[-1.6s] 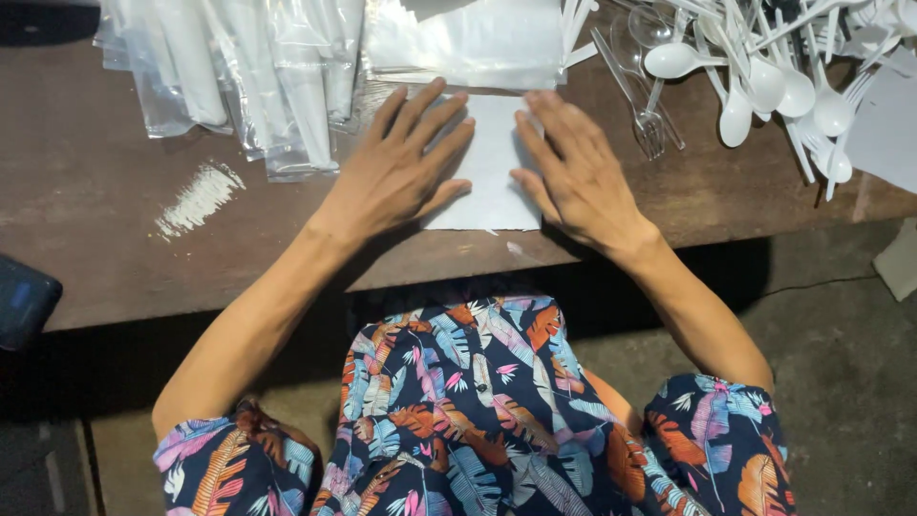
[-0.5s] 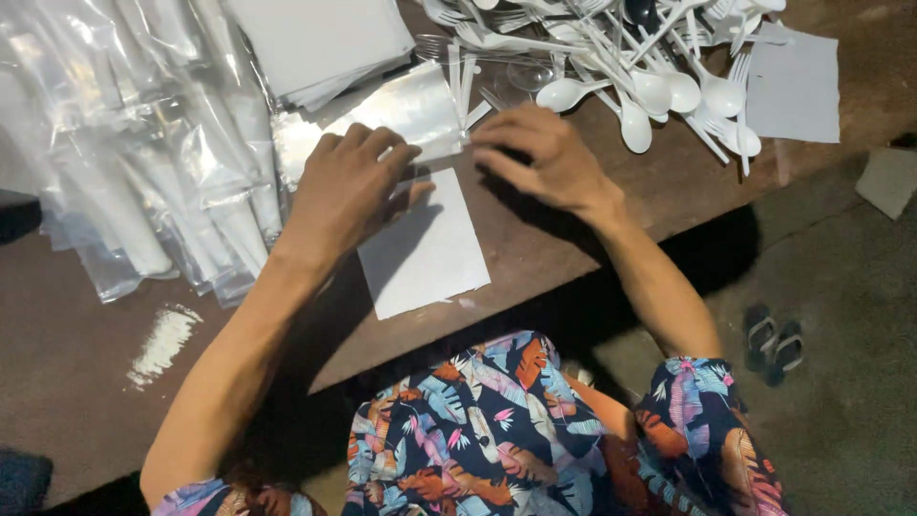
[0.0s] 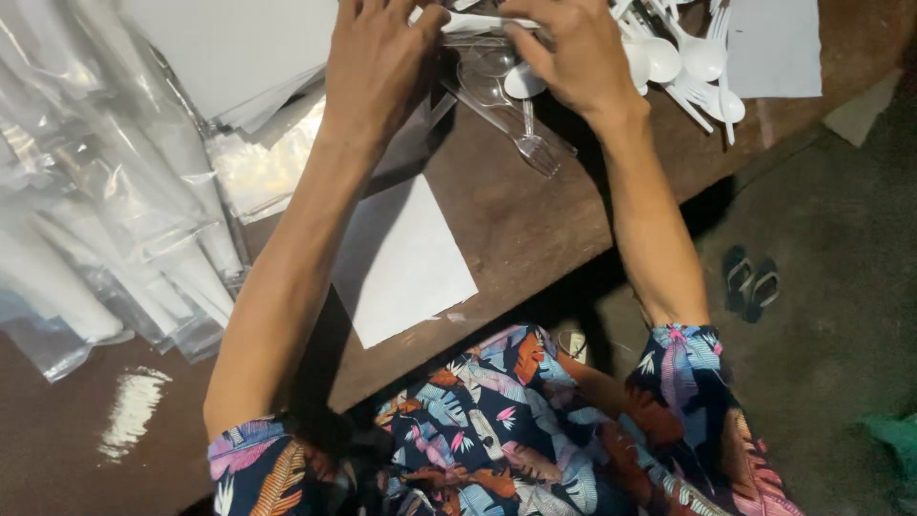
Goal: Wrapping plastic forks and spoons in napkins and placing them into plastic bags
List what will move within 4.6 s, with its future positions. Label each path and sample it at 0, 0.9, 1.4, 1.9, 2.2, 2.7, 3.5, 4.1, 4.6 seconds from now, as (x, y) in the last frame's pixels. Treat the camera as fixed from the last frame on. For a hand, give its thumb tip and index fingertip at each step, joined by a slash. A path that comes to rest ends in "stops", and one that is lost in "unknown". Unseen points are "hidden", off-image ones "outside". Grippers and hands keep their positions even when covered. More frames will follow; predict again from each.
white plastic fork: hidden hidden hidden hidden hidden hidden hidden outside (491, 36)
right hand: (507, 25)/(502, 7) outside/(620, 0) outside/(595, 7) outside (579, 1)/outside (578, 1)/outside outside outside (515, 42)/(515, 10)

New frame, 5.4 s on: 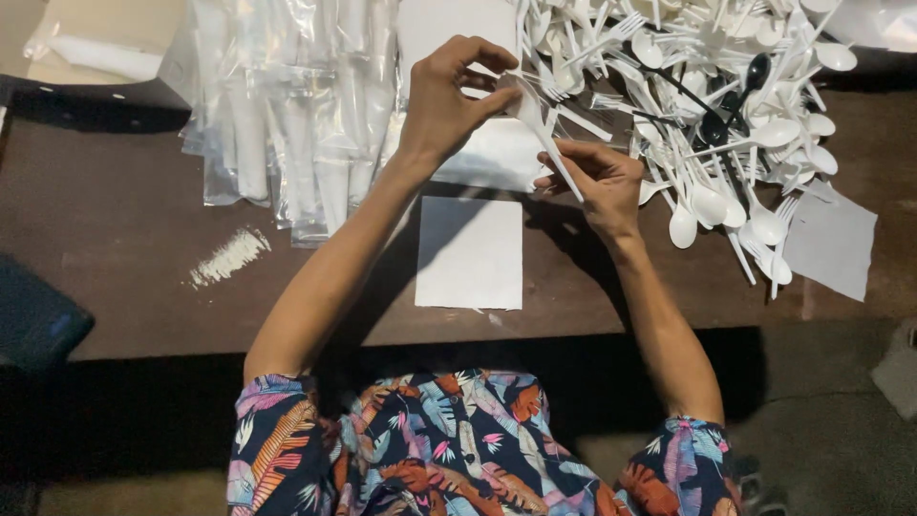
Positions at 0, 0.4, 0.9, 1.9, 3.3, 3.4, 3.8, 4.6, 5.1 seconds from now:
white paper napkin: (470, 254) (470, 254) (470, 254) (470, 254) (462, 256) (456, 259) (449, 254) (449, 258) (463, 268)
white plastic spoon: (546, 135) (483, 155) (456, 215) (465, 243) (455, 236) (449, 231) hidden hidden hidden
white plastic fork: (547, 138) (483, 158) (456, 216) (464, 244) (454, 236) (448, 231) hidden hidden hidden
left hand: (522, 92)/(514, 65) (452, 118)/(443, 99) (437, 192)/(438, 178) (441, 211)/(439, 201) (438, 209)/(438, 196) (437, 206)/(438, 196) (445, 209)/(439, 197) (464, 254)/(453, 203) (463, 250)/(450, 204)
right hand: (551, 160)/(553, 142) (515, 165)/(497, 165) (487, 254)/(481, 229) (493, 254)/(496, 246) (489, 241)/(491, 235) (475, 256)/(471, 248) (454, 280)/(444, 268) (447, 283)/(438, 273) (472, 261)/(480, 252)

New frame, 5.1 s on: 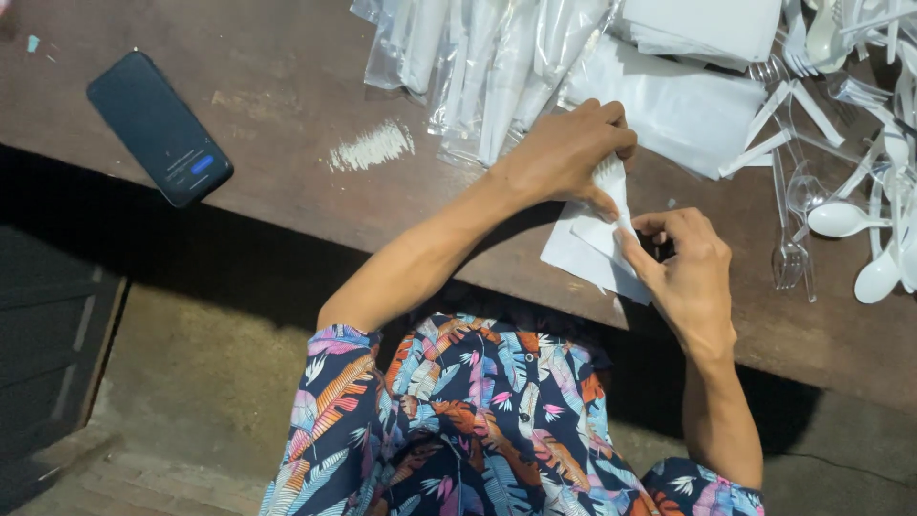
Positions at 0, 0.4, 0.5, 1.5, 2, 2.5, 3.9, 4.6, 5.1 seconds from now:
white paper napkin: (598, 235) (608, 227) (609, 218) (617, 140) (607, 101) (614, 140) (657, 111) (647, 142) (636, 153)
white plastic spoon: hidden (623, 190) (625, 170) (649, 86) (626, 47) (632, 87) (689, 60) (668, 87) (633, 101)
white plastic fork: hidden hidden (624, 170) (648, 86) (625, 46) (630, 86) (688, 60) (666, 86) (633, 101)
left hand: (612, 219)/(621, 163) (620, 210)/(635, 157) (625, 203)/(650, 135) (665, 117)/(642, 112) (647, 66)/(627, 61) (662, 107)/(664, 64) (637, 115)/(635, 95) (631, 149)/(662, 112) (649, 132)/(662, 122)
right hand: (623, 235)/(636, 229) (633, 225)/(644, 217) (632, 217)/(646, 206) (633, 144)/(636, 139) (628, 167)/(632, 160) (630, 156)/(624, 151) (677, 126)/(673, 116) (666, 164)/(661, 156) (646, 168)/(637, 153)

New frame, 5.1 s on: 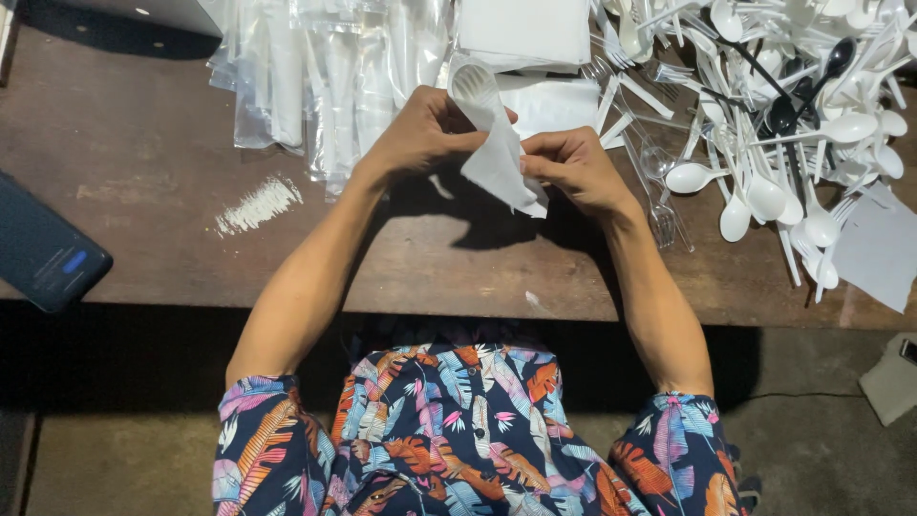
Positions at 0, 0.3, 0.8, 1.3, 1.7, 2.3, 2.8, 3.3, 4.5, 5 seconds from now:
white paper napkin: (502, 155) (503, 138) (485, 95) (475, 58) (491, 95) (512, 110) (510, 109) (510, 107) (509, 120) (503, 117)
white plastic spoon: (486, 112) (484, 104) (451, 73) (425, 50) (451, 71) (480, 75) (485, 70) (487, 69) (497, 76) (493, 75)
white plastic fork: (486, 112) (483, 104) (448, 73) (418, 50) (450, 71) (478, 75) (484, 70) (485, 69) (495, 76) (493, 75)
left hand: (502, 135)/(513, 124) (498, 120)/(493, 127) (475, 85)/(473, 86) (447, 50)/(453, 72) (481, 85)/(470, 92) (470, 77)/(464, 48) (456, 54)/(450, 47) (499, 94)/(486, 92) (506, 108)/(498, 102) (501, 102)/(492, 100)
right hand: (518, 167)/(508, 156) (513, 156)/(505, 151) (500, 138)/(528, 105) (537, 117)/(531, 112) (517, 143)/(516, 106) (501, 137)/(501, 146) (503, 135)/(499, 137) (501, 132)/(494, 134) (539, 105)/(535, 122) (517, 128)/(526, 104)

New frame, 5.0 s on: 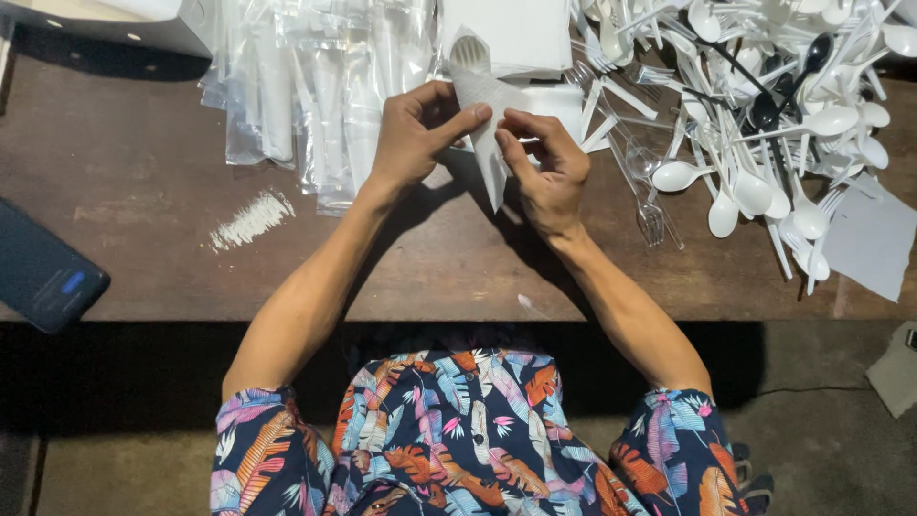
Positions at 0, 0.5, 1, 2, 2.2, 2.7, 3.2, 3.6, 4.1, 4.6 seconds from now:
white paper napkin: (487, 126) (485, 133) (487, 138) (521, 119) (520, 121) (522, 123) (520, 122) (522, 119) (652, 64) (641, 67)
white plastic spoon: (476, 86) (482, 94) (489, 97) (537, 82) (536, 86) (541, 91) (542, 87) (544, 84) (686, 45) (672, 41)
white plastic fork: (476, 86) (482, 94) (489, 97) (539, 82) (537, 86) (542, 91) (544, 87) (546, 84) (686, 45) (672, 41)
left hand: (485, 111)/(476, 110) (493, 119)/(487, 102) (496, 123)/(489, 102) (517, 173)/(510, 156) (523, 185)/(513, 164) (524, 160)/(522, 162) (514, 158)/(522, 156) (518, 150)/(526, 155) (520, 151)/(520, 140) (534, 147)/(530, 142)
right hand: (502, 136)/(509, 112) (506, 129)/(503, 116) (491, 145)/(495, 121) (517, 124)/(526, 105) (516, 127)/(525, 109) (513, 124)/(522, 121) (577, 93)/(567, 91) (517, 129)/(515, 132) (649, 63)/(643, 60) (635, 67)/(628, 61)

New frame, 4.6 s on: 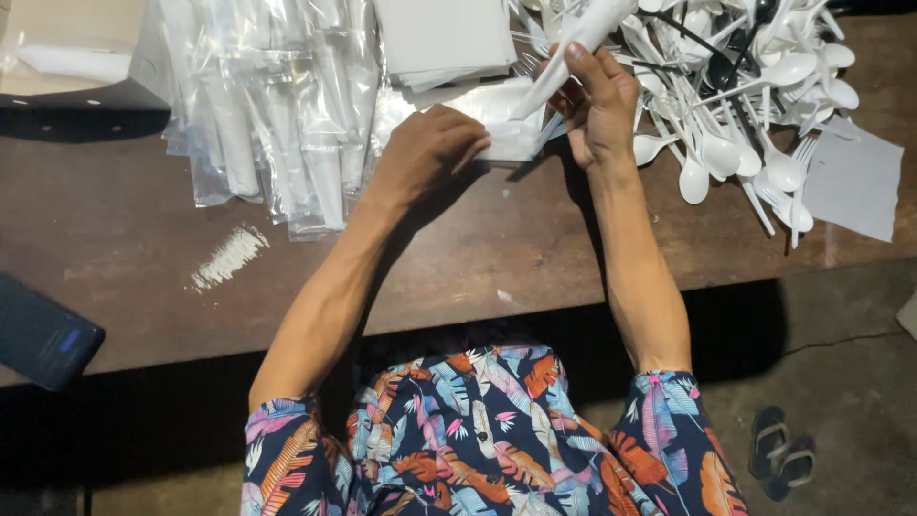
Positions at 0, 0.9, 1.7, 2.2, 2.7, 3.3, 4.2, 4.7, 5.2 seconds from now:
white paper napkin: (576, 50) (505, 106) (532, 95) (532, 106) (521, 121) (509, 142) (507, 152) (528, 109) (569, 69)
white plastic spoon: (600, 20) (515, 60) (549, 49) (550, 59) (531, 73) (512, 97) (512, 116) (542, 73) (604, 29)
white plastic fork: (600, 20) (517, 60) (552, 49) (552, 59) (534, 74) (515, 98) (514, 117) (545, 74) (608, 29)
clear plastic bag: (484, 120) (432, 144) (428, 149) (428, 154) (437, 193) (452, 242) (438, 233) (454, 201) (459, 159)
left hand: (488, 145)/(486, 140) (433, 95)/(437, 109) (431, 106)/(432, 108) (433, 109)/(449, 111) (452, 132)/(442, 113) (486, 193)/(464, 176) (452, 137)/(438, 161) (462, 173)/(477, 139) (449, 144)/(454, 110)
right hand: (568, 51)/(564, 46) (500, 124)/(493, 105) (525, 113)/(517, 98) (524, 135)/(514, 122) (517, 155)/(509, 137) (508, 174)/(498, 159) (510, 189)/(490, 174) (518, 153)/(512, 133) (565, 81)/(562, 45)

